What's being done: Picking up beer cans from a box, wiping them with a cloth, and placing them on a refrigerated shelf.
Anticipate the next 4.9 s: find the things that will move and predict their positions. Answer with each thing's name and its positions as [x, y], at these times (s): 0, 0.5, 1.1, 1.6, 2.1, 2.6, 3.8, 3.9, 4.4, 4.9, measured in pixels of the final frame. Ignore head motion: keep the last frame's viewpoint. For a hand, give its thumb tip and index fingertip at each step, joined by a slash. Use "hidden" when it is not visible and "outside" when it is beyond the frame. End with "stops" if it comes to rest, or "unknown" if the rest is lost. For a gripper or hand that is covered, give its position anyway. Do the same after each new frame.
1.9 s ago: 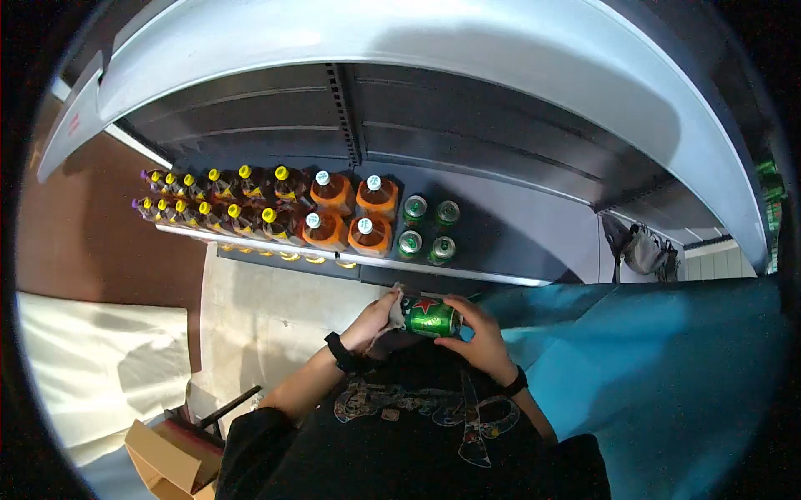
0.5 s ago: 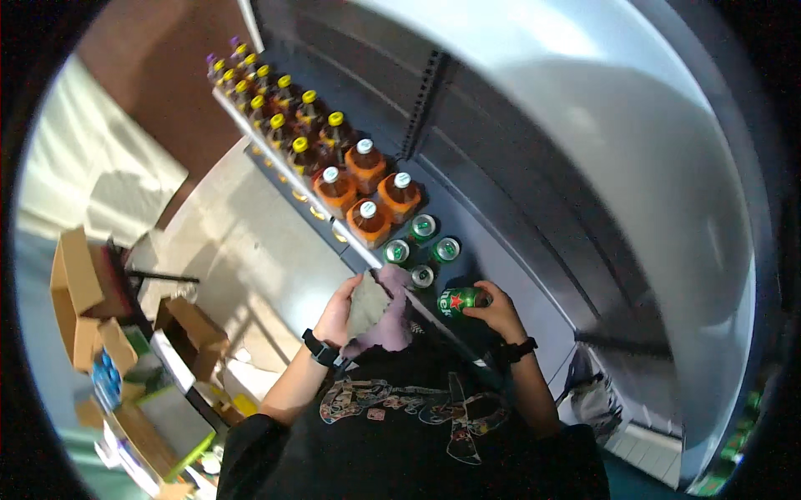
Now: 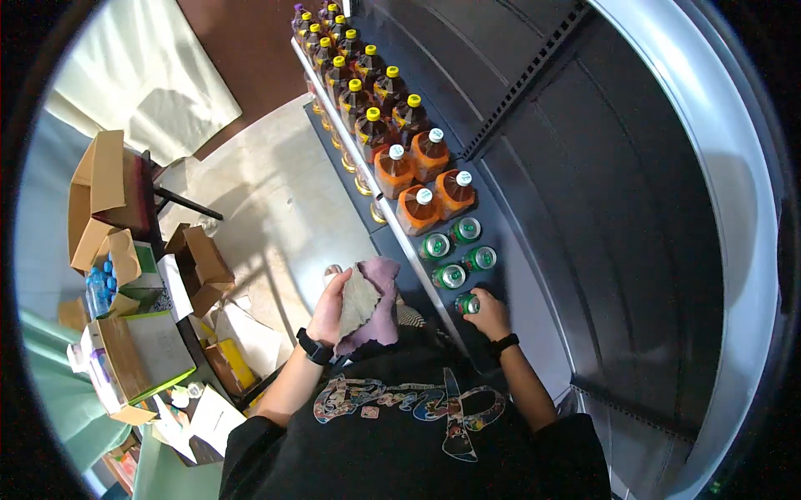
green Heineken beer can: hidden hidden hidden hidden hidden hidden [87, 221] [87, 221] [143, 228] [122, 225]
purple and grey cloth: [368, 304] [352, 286] [277, 228] [183, 200] [157, 175] hidden hidden hidden [106, 231] [119, 210]
left hand: [346, 270]/[367, 270] [333, 252]/[350, 255] [240, 191]/[268, 184] [193, 184]/[204, 171] [165, 151]/[165, 147] unknown
right hand: [465, 316]/[473, 292] [460, 321]/[471, 288] [338, 263]/[341, 240] [253, 208]/[257, 195] [210, 151]/[212, 156] [190, 131]/[191, 135] [83, 179]/[83, 182] [72, 190]/[72, 194] [139, 220]/[138, 237] [126, 216]/[123, 233]

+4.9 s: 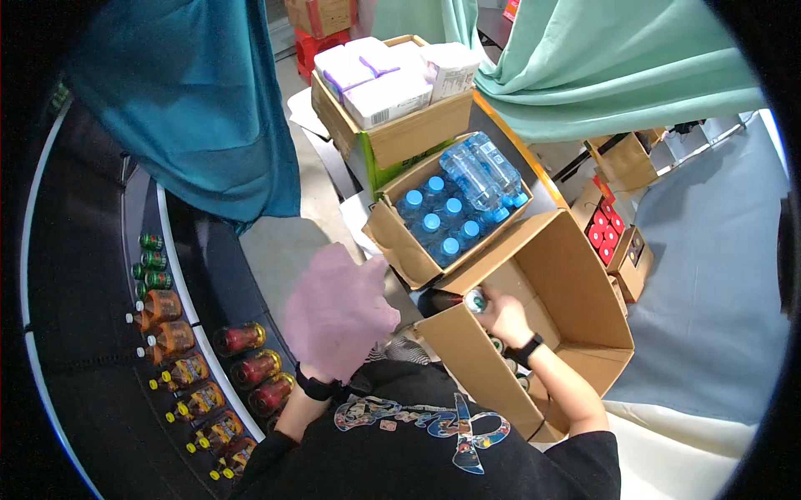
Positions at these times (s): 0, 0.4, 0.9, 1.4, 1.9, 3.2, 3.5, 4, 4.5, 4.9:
green Heineken beer can: [477, 301] [526, 339] [316, 312] [242, 295] [209, 267] [194, 197] [176, 186] [158, 199] [139, 198] [151, 182]
purple and grey cloth: [338, 311] [317, 290] [297, 278] [229, 265] [180, 258] [202, 176] [172, 190] [160, 216] [143, 215] [152, 195]
left hand: [370, 303]/[367, 280] [359, 286]/[363, 259] [293, 261]/[328, 263] [212, 256]/[248, 246] [171, 271]/[180, 254] [189, 187]/[204, 179] [172, 173]/[189, 168] [159, 199]/[173, 197] [138, 199]/[148, 190] [137, 196]/[149, 189]
right hand: [466, 314]/[478, 289] [534, 370]/[570, 333] [321, 353]/[358, 298] [241, 312]/[261, 269] [211, 248]/[219, 243] [174, 201]/[181, 179] [160, 191]/[161, 180] [148, 180]/[139, 186] [126, 178]/[115, 190] [134, 176]/[130, 183]

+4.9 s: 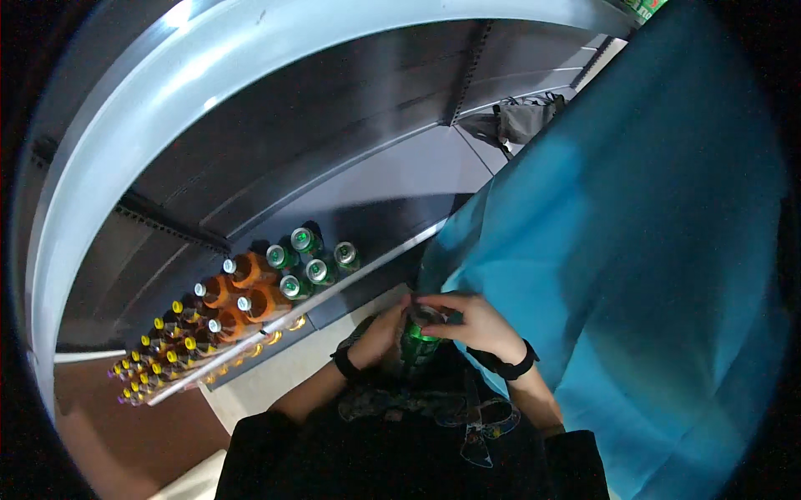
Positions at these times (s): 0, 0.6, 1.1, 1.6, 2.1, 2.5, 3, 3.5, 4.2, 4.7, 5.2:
green Heineken beer can: [422, 335] [408, 388] [375, 421] [311, 428] [246, 457] [233, 470] [188, 476] [198, 469] [181, 475] outside outside
purple and grey cloth: [400, 337] [398, 400] [366, 422] [296, 429] [253, 467] [254, 486] [200, 492] [213, 474] [197, 482] outside outside
left hand: [402, 298]/[421, 301] [391, 357]/[407, 351] [358, 394]/[378, 392] [280, 431]/[301, 422] [241, 469]/[247, 457] [245, 491]/[246, 479] [207, 498]/[206, 486] [198, 480]/[204, 464] [183, 476]/[181, 462] outside outside
right hand: [425, 334]/[420, 299] [413, 388]/[381, 366] [393, 418]/[353, 405] [314, 434]/[294, 414] [256, 467]/[228, 450] [240, 476]/[215, 468] [196, 475]/[177, 472] [201, 475]/[190, 479] [180, 480]/[167, 483] outside outside

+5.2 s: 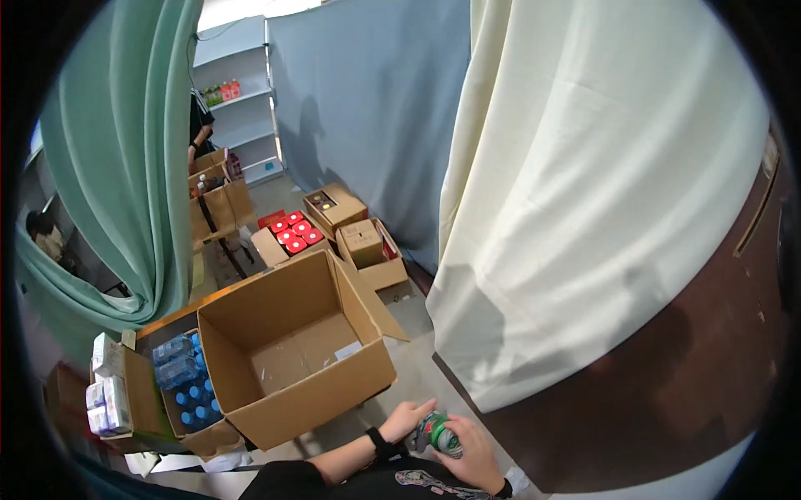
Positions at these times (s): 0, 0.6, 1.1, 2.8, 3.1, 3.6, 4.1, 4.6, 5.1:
green Heineken beer can: [441, 434] [439, 419] [426, 428] outside outside outside outside hidden hidden
purple and grey cloth: [421, 434] hidden hidden outside outside outside outside hidden hidden
left hand: [432, 404]/[431, 420] [412, 411]/[416, 417] [402, 423]/[411, 421] outside outside outside outside unknown
right hand: [435, 453]/[446, 425] [459, 427]/[444, 405] [461, 436]/[437, 426] outside outside outside outside unknown

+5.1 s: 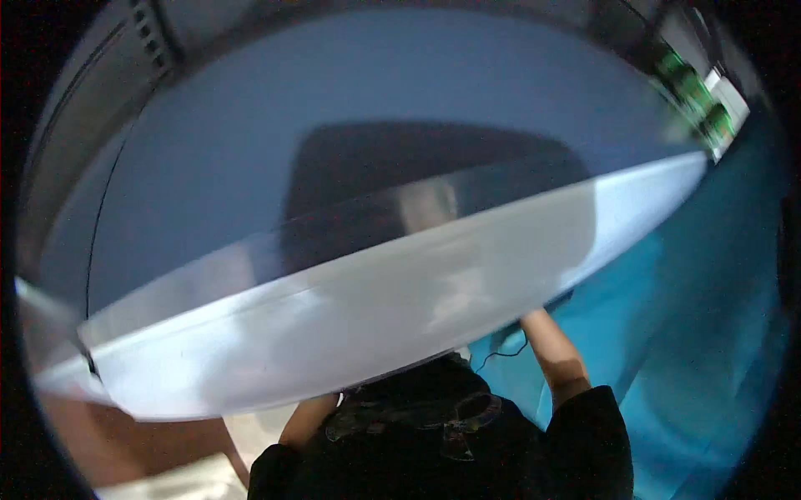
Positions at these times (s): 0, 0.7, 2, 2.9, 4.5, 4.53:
green Heineken beer can: [428, 307] [435, 251] hidden hidden hidden hidden
purple and grey cloth: [383, 368] [388, 389] outside outside outside outside
left hand: [364, 310]/[384, 313] [360, 393]/[371, 373] outside outside outside outside
right hand: [454, 276]/[463, 251] [433, 262]/[430, 238] [271, 459]/[263, 455] outside outside outside

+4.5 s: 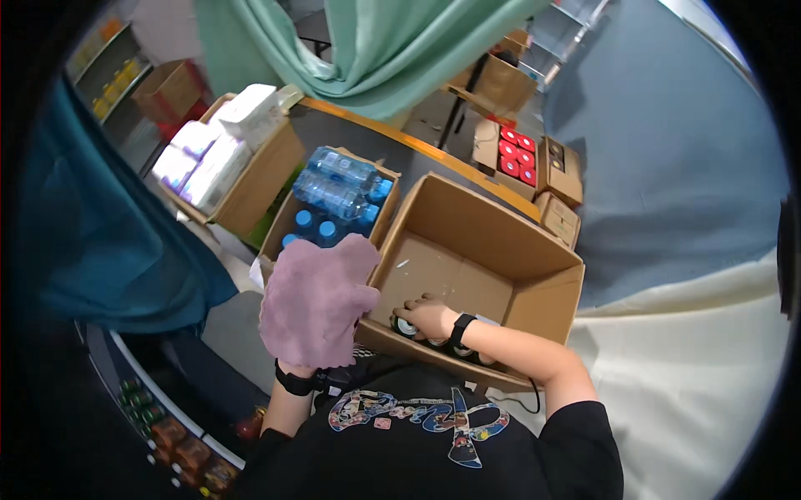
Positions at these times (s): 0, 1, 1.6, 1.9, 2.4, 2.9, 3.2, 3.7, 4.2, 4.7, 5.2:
green Heineken beer can: [405, 324] [416, 420] [217, 425] [193, 421] [184, 387] [162, 341] [157, 329] [125, 329] [109, 342] [102, 349] [101, 363]
purple and grey cloth: [317, 300] [394, 373] [189, 420] [176, 425] [183, 392] [171, 354] [166, 349] [122, 334] [118, 354] [108, 362] [106, 367]
left hand: [347, 309]/[344, 281] [352, 385]/[388, 356] [183, 439]/[189, 410] [177, 434]/[171, 405] [164, 378]/[188, 364] [149, 330]/[171, 317] [143, 333]/[160, 320] [108, 324]/[119, 309] [102, 342]/[113, 329] [96, 360]/[105, 345] [104, 388]/[101, 373]
right hand: [418, 337]/[396, 312] [428, 445]/[439, 394] [233, 427]/[230, 397] [202, 432]/[193, 395] [186, 405]/[173, 374] [151, 329]/[141, 321] [140, 323]/[142, 321] [118, 332]/[116, 330] [102, 338]/[98, 341] [97, 332]/[96, 351] [100, 350]/[96, 362]

